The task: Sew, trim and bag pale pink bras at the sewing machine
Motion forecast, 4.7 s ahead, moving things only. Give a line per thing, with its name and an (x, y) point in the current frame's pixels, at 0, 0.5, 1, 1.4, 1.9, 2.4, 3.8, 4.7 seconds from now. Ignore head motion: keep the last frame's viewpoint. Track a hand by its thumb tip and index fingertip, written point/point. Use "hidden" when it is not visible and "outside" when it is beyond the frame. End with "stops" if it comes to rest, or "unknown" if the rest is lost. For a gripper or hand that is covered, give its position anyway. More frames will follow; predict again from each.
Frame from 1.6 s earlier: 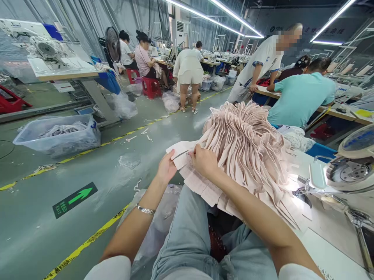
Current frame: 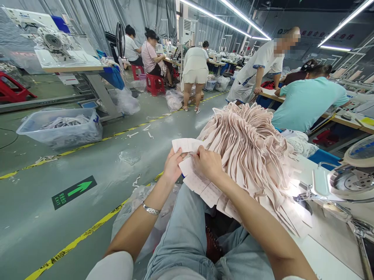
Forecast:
black thread snips: (195, 154) (197, 150) (195, 180) (204, 153) (201, 152) (201, 154) (189, 188) (193, 160)
left hand: (184, 147)/(181, 143) (183, 148)/(184, 145) (185, 147)/(185, 147) (185, 147)/(186, 146) (186, 148)/(189, 144) (186, 148)/(188, 144) (187, 149)/(189, 143) (186, 149)/(187, 146)
right hand: (195, 154)/(199, 153) (194, 151)/(193, 146) (195, 170)/(192, 174) (203, 155)/(205, 154) (200, 154)/(202, 155) (200, 155)/(201, 157) (187, 177)/(189, 177) (193, 162)/(195, 164)

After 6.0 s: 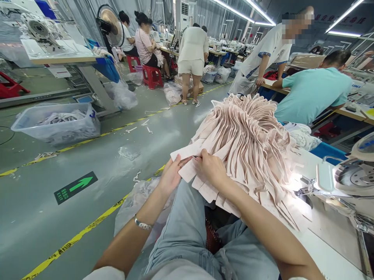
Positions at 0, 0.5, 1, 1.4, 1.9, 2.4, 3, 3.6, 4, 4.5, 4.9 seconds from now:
black thread snips: (198, 158) (202, 164) (199, 161) (201, 164) (201, 170) (204, 172) (222, 182) (207, 165) (197, 155) (203, 162) (199, 159)
left hand: (184, 155)/(184, 153) (183, 156)/(185, 149) (193, 171)/(192, 166) (183, 158)/(182, 150) (187, 169)/(190, 168) (195, 171)/(197, 172) (195, 164)/(195, 167) (179, 146)/(184, 144) (182, 149)/(186, 148) (183, 155)/(182, 148) (184, 155)/(185, 149)
right hand: (198, 158)/(201, 157) (201, 166)/(204, 164) (197, 164)/(202, 161) (201, 166)/(203, 164) (199, 175)/(200, 162) (206, 181)/(203, 166) (219, 187)/(220, 186) (203, 169)/(209, 168) (197, 156)/(201, 155) (202, 162)/(206, 160) (199, 160)/(203, 159)

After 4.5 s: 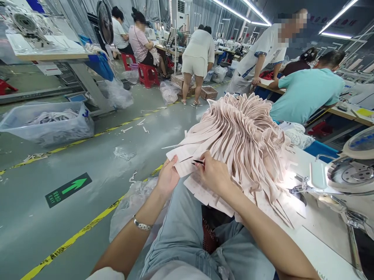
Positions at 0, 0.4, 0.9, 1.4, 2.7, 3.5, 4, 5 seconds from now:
left hand: (178, 155)/(178, 148) (180, 156)/(181, 149) (179, 157)/(181, 150) (192, 171)/(192, 171) (180, 161)/(180, 153) (181, 162)/(186, 154) (194, 176)/(193, 172) (183, 163)/(185, 157)

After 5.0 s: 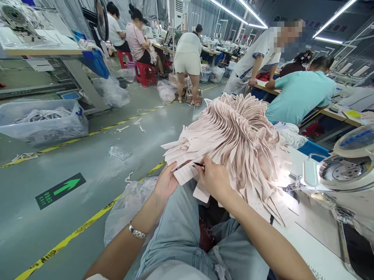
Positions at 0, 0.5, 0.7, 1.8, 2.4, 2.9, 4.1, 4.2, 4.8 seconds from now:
black thread snips: (200, 165) (194, 164) (196, 164) (198, 166) (194, 168) (199, 172) (193, 172) (192, 171) (200, 172)
left hand: (180, 162)/(182, 156) (193, 177)/(193, 173) (183, 167)/(185, 163) (179, 165)/(177, 163) (192, 176)/(192, 181) (163, 162)/(164, 159) (172, 165)/(174, 159) (173, 165)/(174, 158) (181, 172)/(181, 169)
right hand: (197, 165)/(201, 164) (193, 164)/(196, 163) (195, 166)/(199, 164) (197, 168)/(201, 166) (192, 169)/(196, 167) (197, 174)/(201, 171) (192, 173)/(196, 171) (191, 173)/(195, 172) (198, 174)/(201, 172)

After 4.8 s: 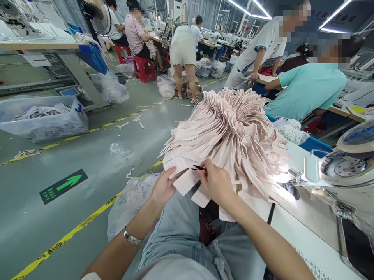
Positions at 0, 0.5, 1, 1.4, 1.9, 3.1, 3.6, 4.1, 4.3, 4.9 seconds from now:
black thread snips: (199, 168) (195, 171) (205, 182) (207, 182) (211, 188) (227, 195) (198, 183) (216, 198) (208, 192) (228, 206)
left hand: (180, 168)/(181, 165) (185, 172)/(189, 168) (189, 176)/(189, 167) (205, 198)/(206, 196) (196, 185)/(194, 171) (181, 178)/(182, 171) (189, 185)/(194, 178) (188, 183)/(186, 170) (189, 187)/(189, 172) (199, 198)/(196, 182)
right hand: (197, 170)/(201, 168) (194, 172)/(197, 171) (205, 184)/(207, 182) (207, 182)/(210, 182) (212, 190)/(214, 189) (222, 196)/(221, 194) (197, 185)/(199, 184) (214, 196)/(215, 194) (209, 193)/(210, 196) (226, 205)/(227, 203)

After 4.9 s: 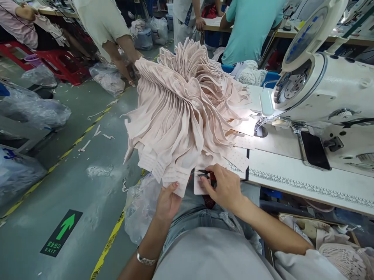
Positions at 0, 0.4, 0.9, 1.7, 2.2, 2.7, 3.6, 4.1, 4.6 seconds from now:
black thread snips: (206, 174) (198, 171) (219, 166) (228, 165) (242, 163) (224, 165) (244, 137) (252, 133) (243, 156)
left hand: (179, 180)/(174, 167) (176, 181)/(175, 168) (199, 179)/(193, 167) (218, 186)/(217, 183) (219, 180)/(227, 174) (212, 173)/(217, 172) (238, 165)/(242, 151) (236, 144)/(239, 143) (218, 163)/(219, 164)
right hand: (203, 175)/(206, 171) (196, 171)/(201, 173) (214, 168)/(218, 165) (225, 164)/(228, 160) (242, 164)/(243, 162) (226, 167)/(226, 168) (249, 139)/(247, 139) (251, 135)/(251, 137) (241, 158)/(242, 156)

